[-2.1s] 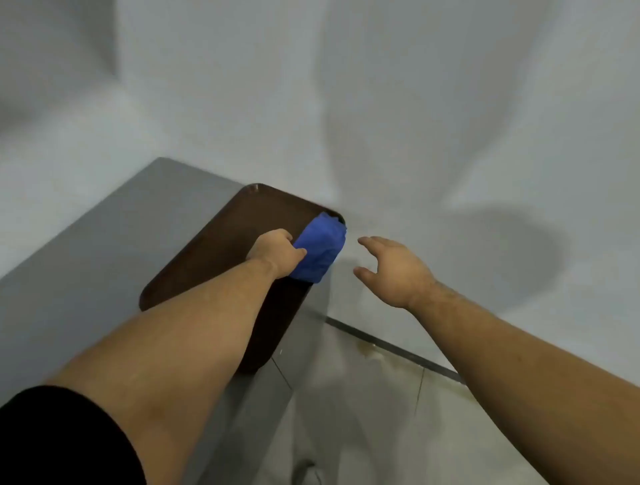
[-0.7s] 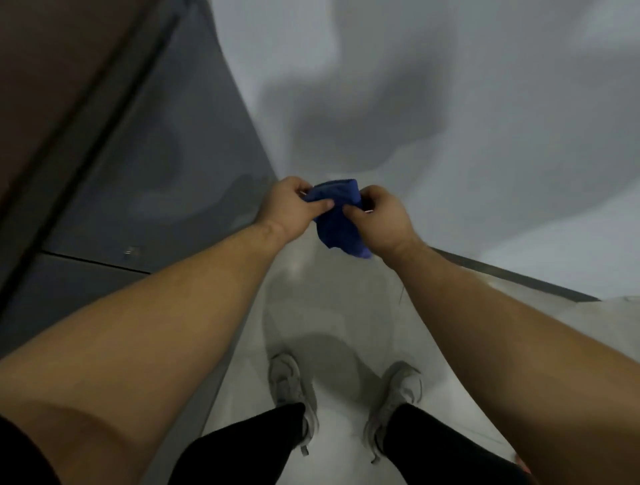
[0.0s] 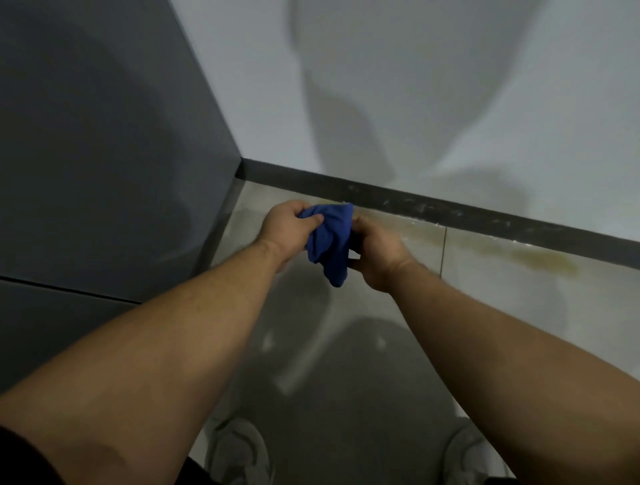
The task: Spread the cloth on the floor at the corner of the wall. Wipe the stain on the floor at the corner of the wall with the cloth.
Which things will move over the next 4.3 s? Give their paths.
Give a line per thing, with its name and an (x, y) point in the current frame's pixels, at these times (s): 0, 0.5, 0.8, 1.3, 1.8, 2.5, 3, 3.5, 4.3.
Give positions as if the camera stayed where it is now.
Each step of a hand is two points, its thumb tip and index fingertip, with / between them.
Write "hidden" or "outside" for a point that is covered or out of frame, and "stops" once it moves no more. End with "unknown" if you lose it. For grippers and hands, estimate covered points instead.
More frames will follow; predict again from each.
blue cloth: (331, 238) (324, 255) (329, 255) (328, 251) (328, 246) (333, 230) (354, 237) (355, 235) (347, 245)
left hand: (319, 217)/(320, 218) (308, 224)/(306, 227) (308, 239)/(307, 223) (299, 234)/(299, 226) (300, 238)/(297, 222) (311, 248)/(300, 219) (314, 252)/(305, 219) (326, 272)/(303, 218) (320, 247)/(301, 216)
right hand: (346, 228)/(336, 224) (350, 241)/(353, 242) (355, 244)/(364, 234) (329, 249)/(331, 226) (316, 247)/(313, 222) (320, 226)/(318, 206) (347, 234)/(350, 213) (343, 229)/(349, 208) (328, 249)/(329, 224)

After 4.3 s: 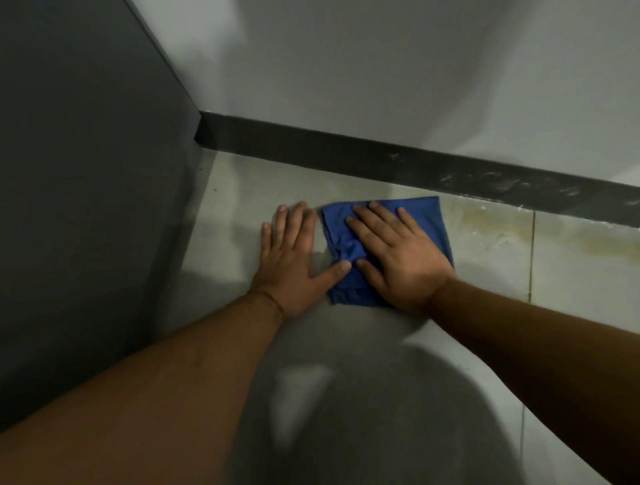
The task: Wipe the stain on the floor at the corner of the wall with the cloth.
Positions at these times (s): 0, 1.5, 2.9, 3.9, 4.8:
blue cloth: (386, 250) (477, 267) (526, 256) (495, 246) (481, 246)
left hand: (348, 261)/(309, 205) (396, 257)/(383, 225) (441, 268)/(434, 231) (419, 261)/(410, 227) (412, 256)/(402, 235)
right hand: (357, 259)/(354, 216) (452, 256)/(462, 220) (497, 246)/(513, 214) (466, 233)/(482, 203) (456, 233)/(470, 201)

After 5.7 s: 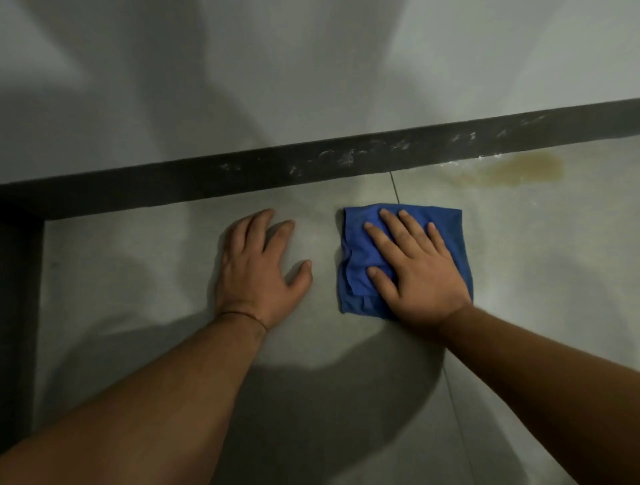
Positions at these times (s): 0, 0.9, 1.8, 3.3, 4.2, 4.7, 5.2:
blue cloth: (404, 260) (453, 224) (472, 223) (462, 218) (492, 188) (503, 185) (512, 217)
left hand: (306, 261)/(285, 223) (408, 253)/(390, 225) (408, 258)/(389, 227) (501, 245)/(493, 196) (534, 208)/(520, 163) (548, 210)/(537, 162) (553, 244)/(552, 196)
right hand: (371, 265)/(374, 220) (426, 217)/(432, 182) (444, 218)/(447, 182) (576, 236)/(586, 210) (608, 241)/(613, 215) (605, 242)/(615, 215) (623, 245)/(633, 222)

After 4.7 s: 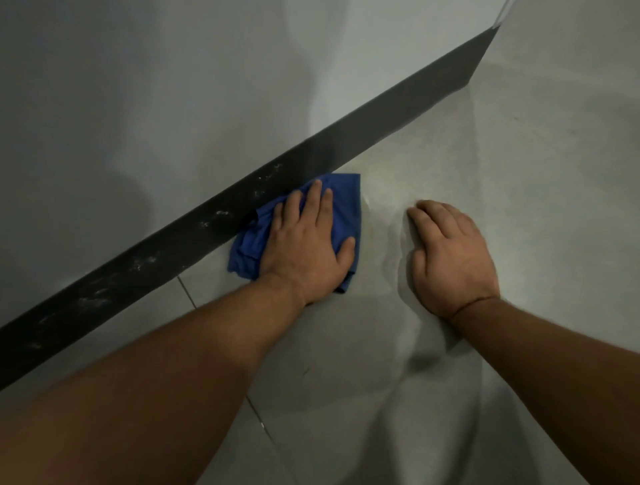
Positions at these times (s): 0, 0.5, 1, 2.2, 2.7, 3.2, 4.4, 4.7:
blue cloth: (300, 232) (318, 263) (339, 225) (347, 254) (364, 243) (303, 264) (260, 216) (260, 224)
left hand: (349, 240)/(324, 192) (366, 275)/(350, 222) (388, 231)/(371, 187) (265, 325)/(259, 294) (203, 362)/(188, 326) stops
right hand: (419, 244)/(420, 209) (434, 241)/(438, 209) (445, 242)/(445, 209) (319, 247)/(328, 211) (324, 228)/(335, 198) (280, 260)/(273, 228) (263, 191)/(266, 183) (265, 204)/(269, 190)

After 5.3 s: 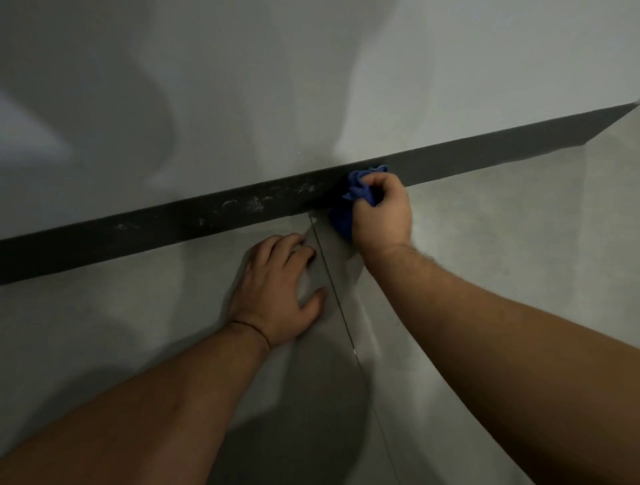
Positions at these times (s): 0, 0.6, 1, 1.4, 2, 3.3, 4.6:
blue cloth: (353, 201) (290, 216) (324, 207) (246, 227) (175, 247) (146, 255) (285, 232)
left hand: (321, 292)/(307, 256) (214, 306)/(198, 277) (214, 305)/(198, 277) (211, 307)/(197, 277) (146, 316)/(124, 286) (149, 312)/(112, 277) (148, 316)/(116, 280)
right hand: (361, 201)/(361, 185) (292, 206)/(293, 193) (333, 182)/(343, 171) (246, 231)/(249, 203) (177, 233)/(178, 227) (142, 230)/(140, 224) (297, 211)/(311, 206)

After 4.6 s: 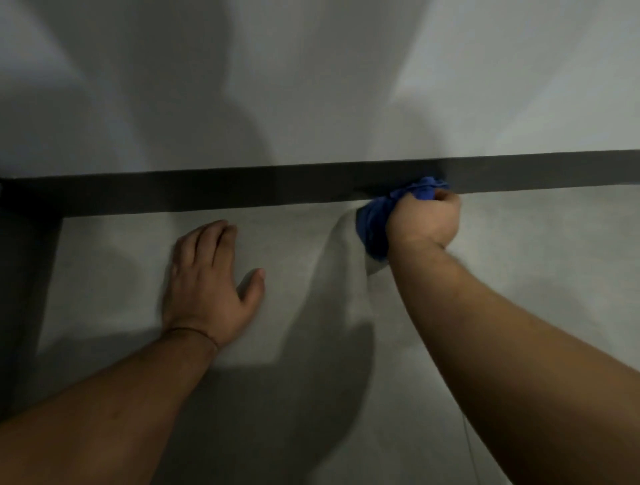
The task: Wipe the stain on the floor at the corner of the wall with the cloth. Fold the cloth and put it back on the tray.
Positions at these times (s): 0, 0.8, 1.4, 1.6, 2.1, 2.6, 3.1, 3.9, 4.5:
blue cloth: (390, 214) (343, 226) (551, 213) (537, 215) (349, 237) (284, 314) (319, 328) (323, 360) (312, 365)
left hand: (256, 270)/(228, 230) (249, 270)/(228, 232) (261, 270)/(228, 234) (278, 273)/(245, 239) (280, 295)/(255, 244) (249, 327)/(232, 276) (262, 325)/(264, 312) (269, 355)/(271, 335) (258, 381)/(250, 362)
right hand: (411, 196)/(422, 193) (338, 247)/(323, 210) (557, 234)/(551, 198) (533, 227)/(531, 196) (336, 254)/(322, 219) (291, 336)/(268, 286) (364, 281)/(357, 275) (379, 320)/(367, 297) (347, 328)/(348, 316)

